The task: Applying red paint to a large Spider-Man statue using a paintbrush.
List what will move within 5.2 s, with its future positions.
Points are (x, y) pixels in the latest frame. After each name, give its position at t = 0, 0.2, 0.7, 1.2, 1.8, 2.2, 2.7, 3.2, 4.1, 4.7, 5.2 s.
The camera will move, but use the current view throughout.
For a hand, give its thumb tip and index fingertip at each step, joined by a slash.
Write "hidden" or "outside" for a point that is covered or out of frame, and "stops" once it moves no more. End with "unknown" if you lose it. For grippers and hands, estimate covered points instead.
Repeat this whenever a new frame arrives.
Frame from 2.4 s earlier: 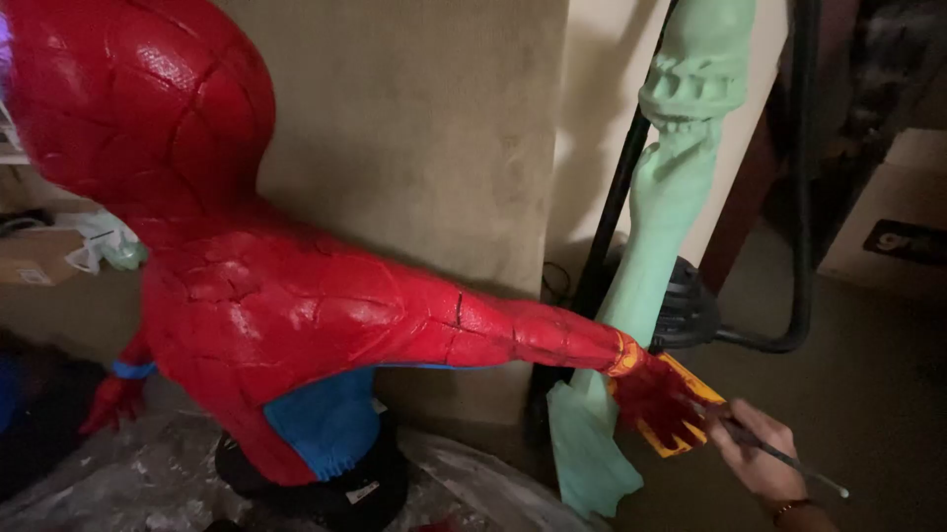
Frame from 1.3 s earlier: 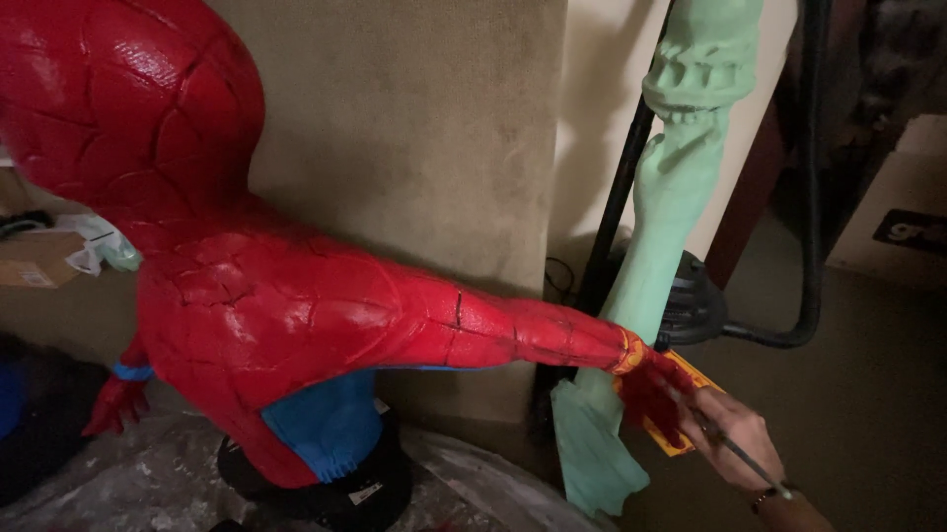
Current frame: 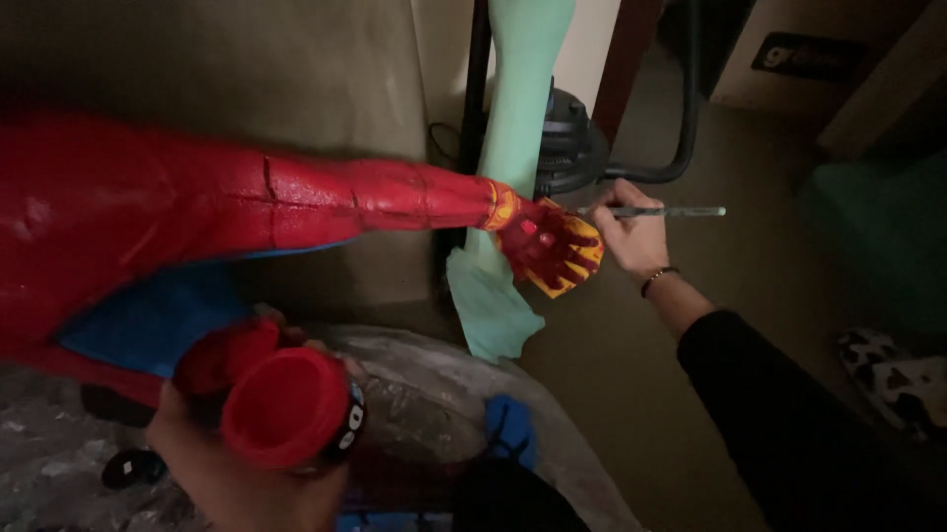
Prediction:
long paintbrush: (648, 211) (656, 226) (730, 242) (650, 351) (730, 266) (618, 325) (606, 320) (581, 316) (623, 342) (632, 329) (646, 326)
red paint jar: (291, 411) (291, 411) (388, 435) (458, 456) (413, 423) (360, 425) (344, 422) (347, 421) (348, 420) (341, 422) (338, 423)
paint-covered jar lid: (222, 359) (223, 358) (324, 360) (392, 377) (349, 365) (287, 366) (269, 367) (270, 366) (274, 365) (266, 366) (261, 367)
left hand: (169, 388)/(255, 331) (164, 386)/(258, 327) (257, 385)/(327, 336) (330, 395)/(398, 346) (290, 391)/(367, 346) (219, 402)/(302, 344) (199, 405)/(285, 342) (200, 403)/(291, 339) (202, 403)/(287, 340) (194, 406)/(283, 342) (189, 406)/(283, 343)
right hand: (598, 208)/(604, 210) (605, 222)/(618, 224) (655, 222)/(645, 217) (532, 453)/(543, 433) (666, 258)/(668, 259) (585, 309)/(588, 295) (577, 307)/(583, 294) (560, 296)/(563, 287) (601, 325)/(601, 318) (605, 305)/(604, 297) (620, 311)/(625, 302)

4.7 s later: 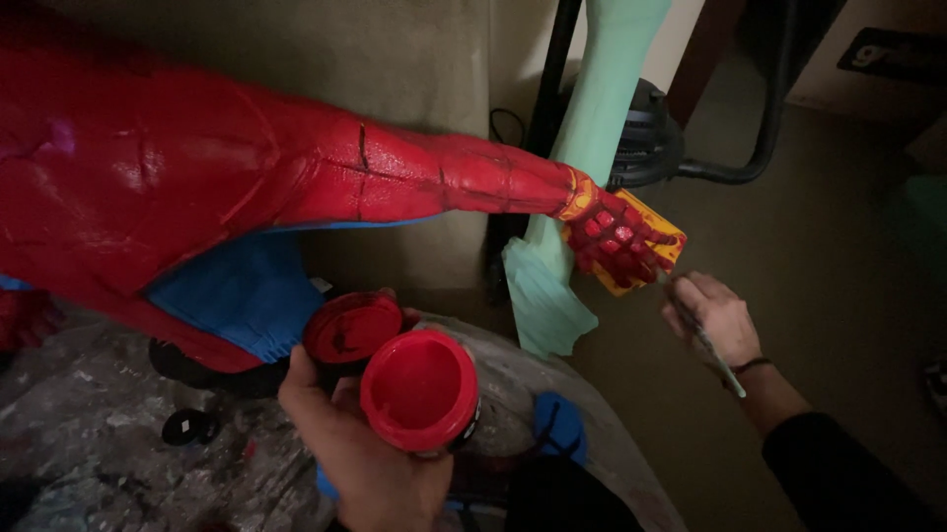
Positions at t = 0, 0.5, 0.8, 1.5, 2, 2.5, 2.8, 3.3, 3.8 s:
long paintbrush: (700, 334) (714, 332) (695, 319) (668, 287) (654, 264) (678, 308) (659, 311) (643, 323) (626, 331)
red paint jar: (420, 392) (417, 392) (422, 390) (413, 390) (402, 389) (393, 390) (389, 391) (380, 391) (376, 390)
paint-covered jar lid: (354, 330) (348, 330) (354, 328) (341, 327) (326, 328) (314, 330) (308, 331) (293, 332) (290, 330)
left hand: (290, 359)/(367, 308) (286, 359)/(366, 309) (290, 357)/(370, 306) (278, 359)/(361, 304) (260, 363)/(343, 308) (244, 368)/(334, 308) (230, 368)/(327, 308) (219, 374)/(312, 310) (209, 373)/(306, 309)
right hand: (671, 306)/(673, 298) (685, 314)/(693, 306) (672, 299)/(673, 290) (634, 268)/(636, 251) (623, 256)/(631, 238) (641, 294)/(643, 273) (635, 304)/(636, 284) (622, 308)/(614, 278) (623, 313)/(596, 284)

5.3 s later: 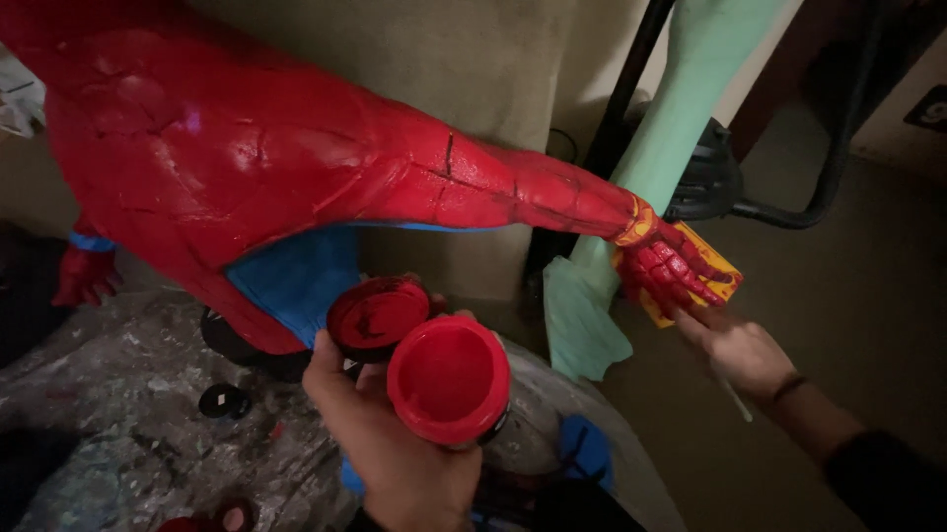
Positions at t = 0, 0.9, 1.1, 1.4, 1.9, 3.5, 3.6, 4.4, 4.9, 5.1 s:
long paintbrush: (716, 369) (758, 380) (754, 374) (760, 363) (792, 357) (848, 328) (837, 314) (855, 322) (808, 348) (826, 349)
red paint jar: (448, 381) (448, 382) (449, 385) (449, 385) (450, 386) (444, 389) (443, 388) (485, 424) (538, 429) (571, 432)
paint-covered jar lid: (379, 316) (379, 317) (380, 319) (381, 320) (381, 319) (376, 317) (377, 316) (428, 353) (483, 351) (515, 350)
left hand: (316, 343)/(398, 293) (315, 346)/(404, 295) (318, 345)/(402, 295) (318, 346)/(401, 294) (318, 346)/(399, 295) (315, 336)/(391, 294) (318, 339)/(393, 296) (365, 368)/(397, 343) unknown
right hand: (700, 354)/(683, 326) (730, 369)/(727, 343) (729, 355)/(723, 342) (723, 339)/(728, 331) (751, 324)/(757, 326) (788, 294)/(790, 310) (785, 287)/(788, 302) (797, 305)/(792, 298) (658, 439)/(641, 392) (689, 431)/(667, 392)

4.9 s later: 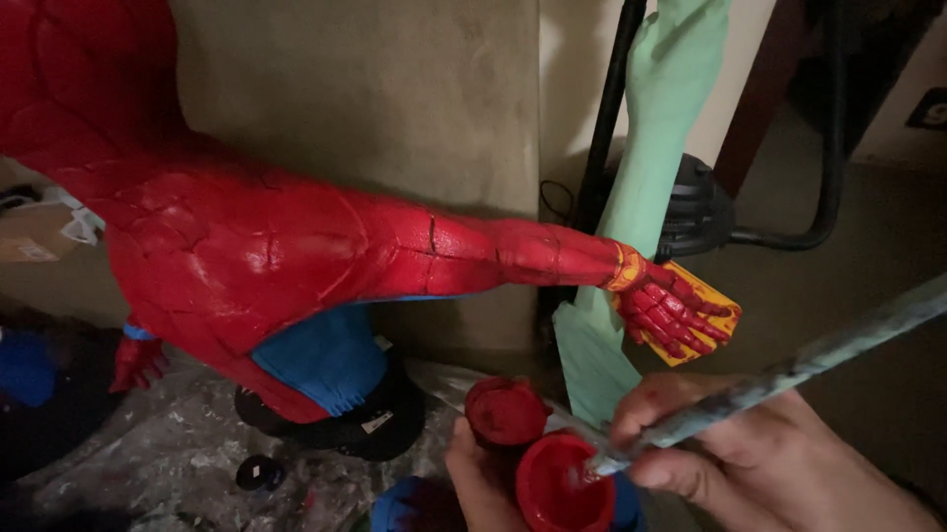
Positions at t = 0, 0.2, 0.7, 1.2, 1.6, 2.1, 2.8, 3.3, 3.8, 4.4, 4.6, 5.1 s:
long paintbrush: (769, 381) (792, 380) (927, 343) outside (932, 367) (915, 379) (838, 382) (879, 363) (867, 364) (824, 335) (846, 334) (818, 292)
red paint jar: (556, 478) (582, 479) (655, 406) (636, 371) (659, 370) (639, 385) (638, 380) (639, 378) (640, 384) (642, 385) (641, 384) (633, 385)
paint-covered jar lid: (496, 405) (522, 402) (605, 346) (610, 313) (630, 315) (612, 332) (613, 327) (613, 325) (612, 331) (611, 332) stops
right hand: (647, 480)/(628, 435) (678, 470)/(656, 433) (942, 343)/(894, 332) (864, 322)/(857, 318) (845, 334)/(844, 338) (831, 339)/(839, 341) (765, 327)/(775, 323) (787, 318)/(793, 323) (769, 319)/(780, 324) (738, 290)/(755, 301) (730, 303)/(743, 310) (738, 262)/(756, 275)

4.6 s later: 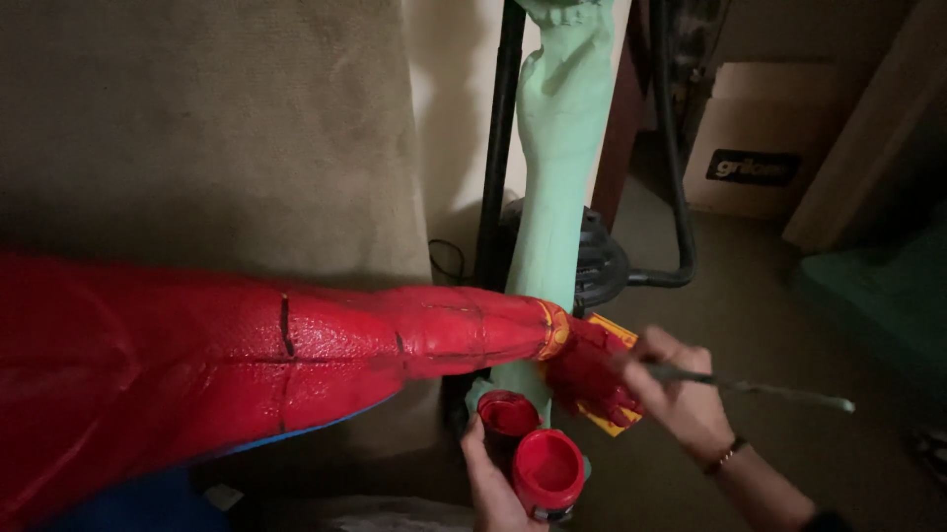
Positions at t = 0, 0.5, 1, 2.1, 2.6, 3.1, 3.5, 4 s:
long paintbrush: (725, 383) (692, 343) (686, 353) (710, 370) (629, 445) (616, 446) (609, 447) (614, 467)
red paint jar: (549, 471) (541, 474) (539, 477) (514, 473) (498, 473) (483, 458) stops
paint-covered jar lid: (507, 414) (502, 418) (499, 420) (476, 419) (460, 421) (444, 412) stops
left hand: (468, 420)/(511, 408) (464, 426)/(506, 412) (462, 425)/(506, 413) (442, 426)/(481, 411) (427, 430)/(463, 413) (413, 421)/(450, 406) stops
right hand: (619, 364)/(632, 370) (618, 321)/(636, 332) (613, 321)/(619, 330) (626, 341)/(632, 349) (588, 391)/(577, 388) (600, 416)/(594, 387) (602, 430)/(573, 391) (600, 446)/(586, 415)

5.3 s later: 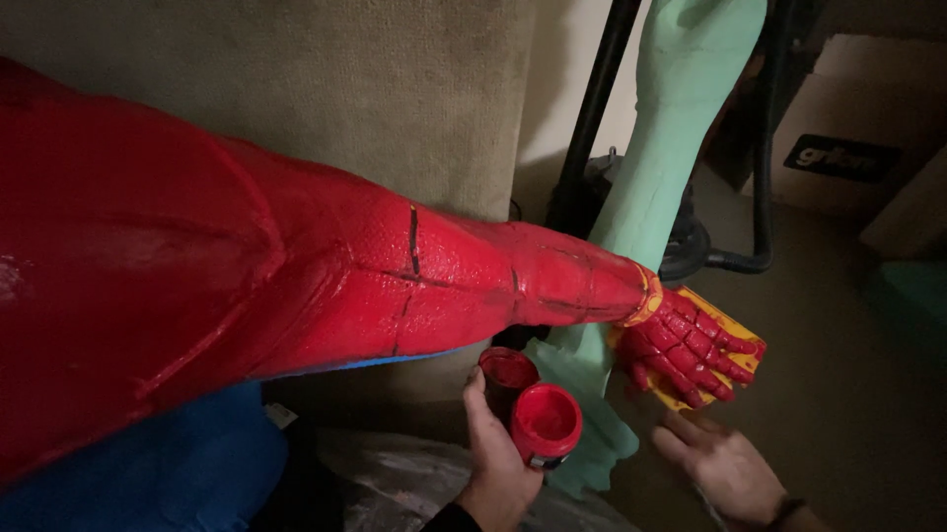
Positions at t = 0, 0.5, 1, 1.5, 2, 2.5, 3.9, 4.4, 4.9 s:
long paintbrush: (695, 485) (704, 482) (734, 476) (757, 477) (772, 468) (759, 478) (891, 512) (936, 527) (864, 507)
red paint jar: (546, 424) (545, 426) (548, 428) (547, 429) (552, 429) (552, 431) (648, 489) (653, 495) (627, 480)
paint-covered jar lid: (507, 369) (506, 371) (512, 374) (511, 374) (515, 374) (516, 375) (620, 412) (624, 420) (594, 415)
left hand: (471, 374)/(509, 362) (471, 375)/(509, 364) (474, 375)/(515, 365) (475, 379)/(513, 368) (477, 377)/(514, 367) (479, 379)/(517, 368) (577, 404)/(621, 408) (584, 411)/(623, 412) (559, 410)/(594, 408)
right hand: (687, 457)/(666, 424) (679, 467)/(666, 435) (686, 439)/(681, 425) (694, 427)/(690, 415) (684, 408)/(692, 415) (684, 416)/(692, 419) (725, 492)/(759, 505) (757, 481)/(782, 506) (771, 449)/(770, 452)

